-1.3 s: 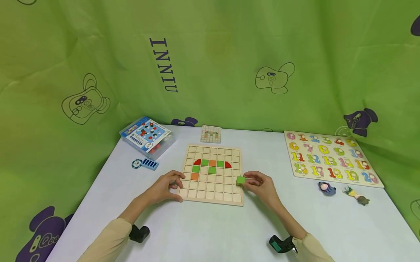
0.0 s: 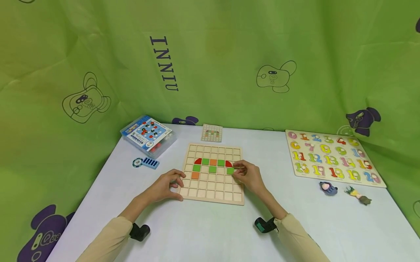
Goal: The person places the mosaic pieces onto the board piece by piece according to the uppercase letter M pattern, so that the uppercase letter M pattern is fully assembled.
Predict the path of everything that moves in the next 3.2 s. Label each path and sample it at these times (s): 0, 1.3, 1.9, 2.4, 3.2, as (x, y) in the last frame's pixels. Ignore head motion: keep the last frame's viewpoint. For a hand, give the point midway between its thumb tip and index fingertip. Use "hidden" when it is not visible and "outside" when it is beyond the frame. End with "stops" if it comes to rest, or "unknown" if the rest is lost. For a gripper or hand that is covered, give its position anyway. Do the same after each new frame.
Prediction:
orange square mosaic tile: hidden (254, 182) (254, 181) (253, 178) (238, 176)
right hand: (233, 171) (259, 176) (258, 183) (257, 180) (242, 178)

